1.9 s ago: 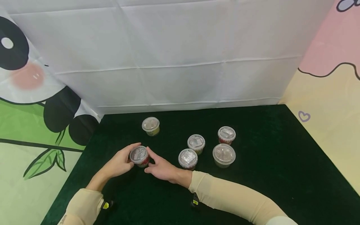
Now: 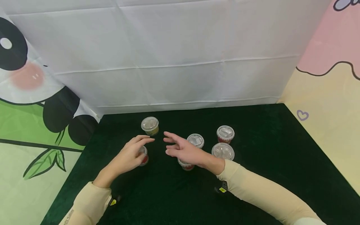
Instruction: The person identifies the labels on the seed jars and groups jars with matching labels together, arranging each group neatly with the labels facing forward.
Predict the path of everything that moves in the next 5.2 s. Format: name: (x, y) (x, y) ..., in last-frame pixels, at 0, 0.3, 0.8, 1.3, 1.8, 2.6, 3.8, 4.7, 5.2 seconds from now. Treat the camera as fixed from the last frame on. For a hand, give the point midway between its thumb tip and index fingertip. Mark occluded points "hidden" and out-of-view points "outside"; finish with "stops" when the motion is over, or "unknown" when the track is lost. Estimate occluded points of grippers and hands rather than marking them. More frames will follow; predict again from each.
seed jar with yellow label: (195, 141) (195, 141) (195, 141) (195, 141) (195, 142) (195, 143) (195, 130) (194, 124) (195, 124)
left hand: (145, 146) (164, 144) (182, 140) (185, 139) (187, 139) (187, 140) (186, 125) (184, 118) (185, 120)
right hand: (161, 141) (177, 133) (195, 136) (195, 137) (193, 138) (193, 138) (197, 116) stops

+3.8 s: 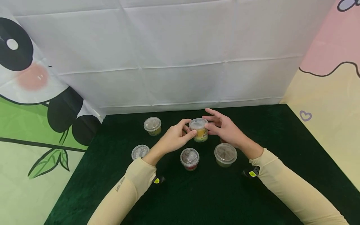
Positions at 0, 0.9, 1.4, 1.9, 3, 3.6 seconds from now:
left hand: (189, 126) (187, 118) (188, 120) stops

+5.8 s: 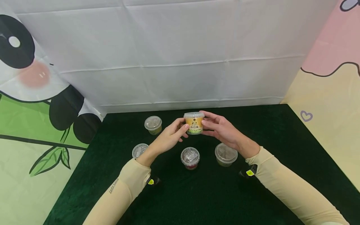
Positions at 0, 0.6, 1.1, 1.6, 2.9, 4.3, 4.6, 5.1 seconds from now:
seed jar with yellow label: (194, 123) (189, 122) (182, 122) (177, 120) (174, 123) stops
left hand: (183, 122) (178, 121) (171, 121) (167, 118) (165, 120) (163, 120) (162, 121) (164, 124)
right hand: (196, 117) (191, 116) (183, 117) (177, 113) (174, 119) (172, 122) (173, 122) (177, 126)

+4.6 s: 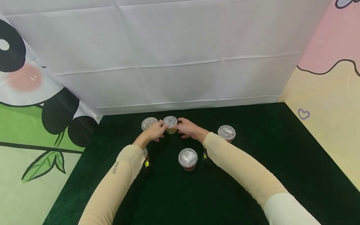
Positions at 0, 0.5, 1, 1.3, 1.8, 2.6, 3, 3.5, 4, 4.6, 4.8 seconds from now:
seed jar with red label: (188, 159) (188, 159) (188, 159) (188, 159) (188, 160) (188, 160) (188, 160) (188, 160) (188, 159) (190, 144) (191, 135)
left hand: (160, 122) (162, 125) (173, 147) (177, 155) (178, 158) (178, 158) (178, 159) (178, 158) (179, 157) (182, 140) (182, 131)
right hand: (171, 123) (174, 127) (188, 148) (190, 155) (190, 156) (190, 158) (189, 159) (189, 160) (189, 159) (191, 143) (193, 135)

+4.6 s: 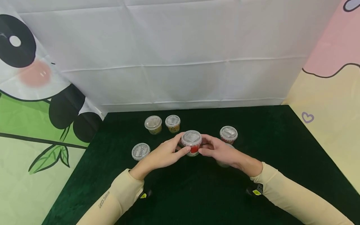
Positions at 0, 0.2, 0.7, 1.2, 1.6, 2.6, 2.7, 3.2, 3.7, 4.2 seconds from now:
seed jar with red label: (192, 143) (193, 135) (194, 126) (194, 126) (194, 127) (195, 126) (195, 126) (196, 128) (196, 129) (194, 130)
left hand: (184, 139) (184, 130) (183, 120) (183, 120) (183, 120) (183, 121) (183, 122) (184, 123) stops
right hand: (192, 142) (195, 135) (198, 126) (197, 126) (196, 127) (198, 121) stops

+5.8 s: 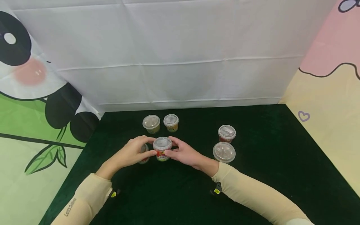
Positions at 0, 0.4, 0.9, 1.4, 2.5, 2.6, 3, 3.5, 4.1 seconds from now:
left hand: (152, 146) (149, 148) (149, 150) (149, 151) (151, 147) (156, 146) (193, 148) (215, 149) (216, 150)
right hand: (162, 143) (157, 146) (157, 147) (157, 146) (166, 145) (171, 145) (206, 139) (226, 144) (224, 148)

